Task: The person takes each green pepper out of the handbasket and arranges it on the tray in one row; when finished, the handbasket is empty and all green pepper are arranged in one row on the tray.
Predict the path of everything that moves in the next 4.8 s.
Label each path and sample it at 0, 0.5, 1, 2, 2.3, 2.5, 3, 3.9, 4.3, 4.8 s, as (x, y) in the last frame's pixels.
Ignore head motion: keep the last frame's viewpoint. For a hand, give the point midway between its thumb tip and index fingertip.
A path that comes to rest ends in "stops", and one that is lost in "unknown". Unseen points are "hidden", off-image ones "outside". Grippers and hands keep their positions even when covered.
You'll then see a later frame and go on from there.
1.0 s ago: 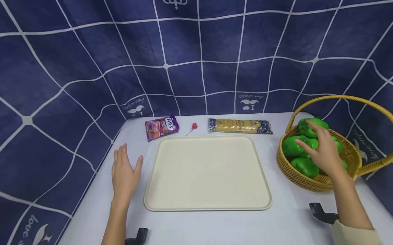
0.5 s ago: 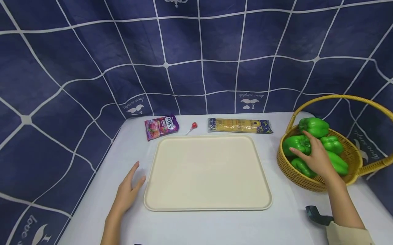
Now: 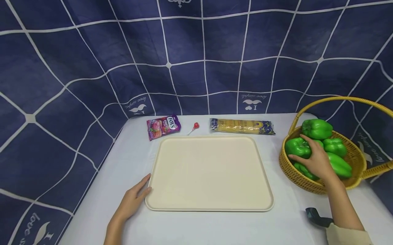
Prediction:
green bell pepper: (298, 148) (295, 144) (226, 142) (200, 149) (181, 151) (169, 152) (158, 152) stops
right hand: (298, 145) (292, 142) (220, 142) (196, 146) (177, 148) (164, 149) (154, 149) (194, 148) (267, 137) (315, 124)

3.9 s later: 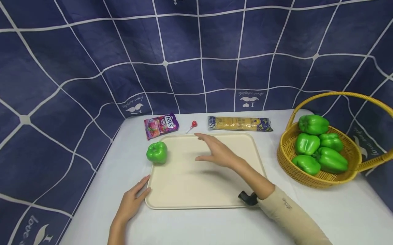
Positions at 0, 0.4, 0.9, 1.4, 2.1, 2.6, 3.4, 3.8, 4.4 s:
green bell pepper: (314, 125) (314, 125) (312, 124) (312, 125) (311, 128) (269, 137) (211, 155) (197, 151) (178, 151)
right hand: (193, 146) (265, 134) (312, 119) (310, 124) (314, 128) (274, 140) (212, 152) (198, 148) (179, 149)

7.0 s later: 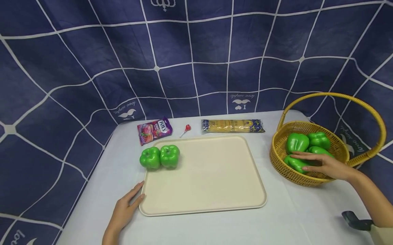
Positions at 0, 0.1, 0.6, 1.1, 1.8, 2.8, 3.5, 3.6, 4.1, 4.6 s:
green bell pepper: (297, 164) (297, 164) (295, 161) (295, 161) (292, 158) (254, 135) (202, 150) (200, 152) (193, 157) (189, 157)
right hand: (299, 165) (299, 165) (296, 162) (294, 161) (296, 156) (262, 135) (204, 148) (202, 150) (194, 155) (190, 155)

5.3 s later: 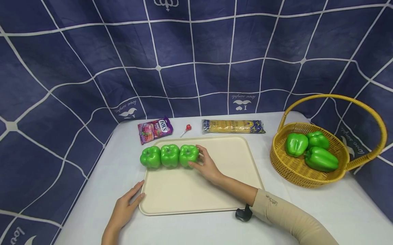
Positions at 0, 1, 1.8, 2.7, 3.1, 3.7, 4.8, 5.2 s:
green bell pepper: (322, 159) (322, 159) (318, 158) (315, 157) (313, 155) (295, 145) (222, 155) (213, 155)
right hand: (190, 155) (223, 148) (312, 148) (313, 156) (312, 154) (298, 147) (220, 155) (211, 155)

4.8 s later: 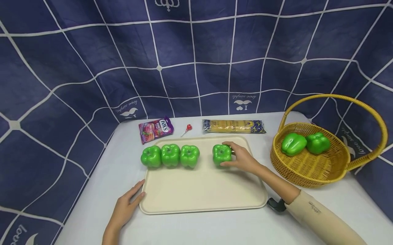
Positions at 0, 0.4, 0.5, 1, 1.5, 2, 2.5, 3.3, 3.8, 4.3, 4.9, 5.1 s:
green bell pepper: (222, 155) (214, 155) (211, 155) stops
right hand: (220, 154) (211, 154) (209, 154) (206, 154) (206, 154) (218, 150) (276, 136) (293, 141) (293, 145) (289, 140) (291, 141) (293, 142)

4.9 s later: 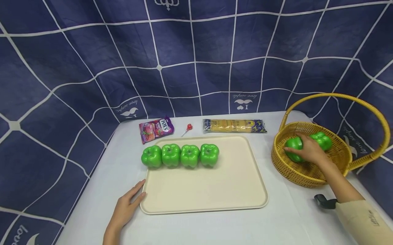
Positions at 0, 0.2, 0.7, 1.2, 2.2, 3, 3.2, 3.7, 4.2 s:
green bell pepper: (295, 149) (296, 149) (303, 147) (268, 142) (233, 156) (229, 155) stops
right hand: (292, 141) (294, 142) (300, 142) (268, 144) (232, 158) (228, 156) (228, 156) (241, 150) (289, 130)

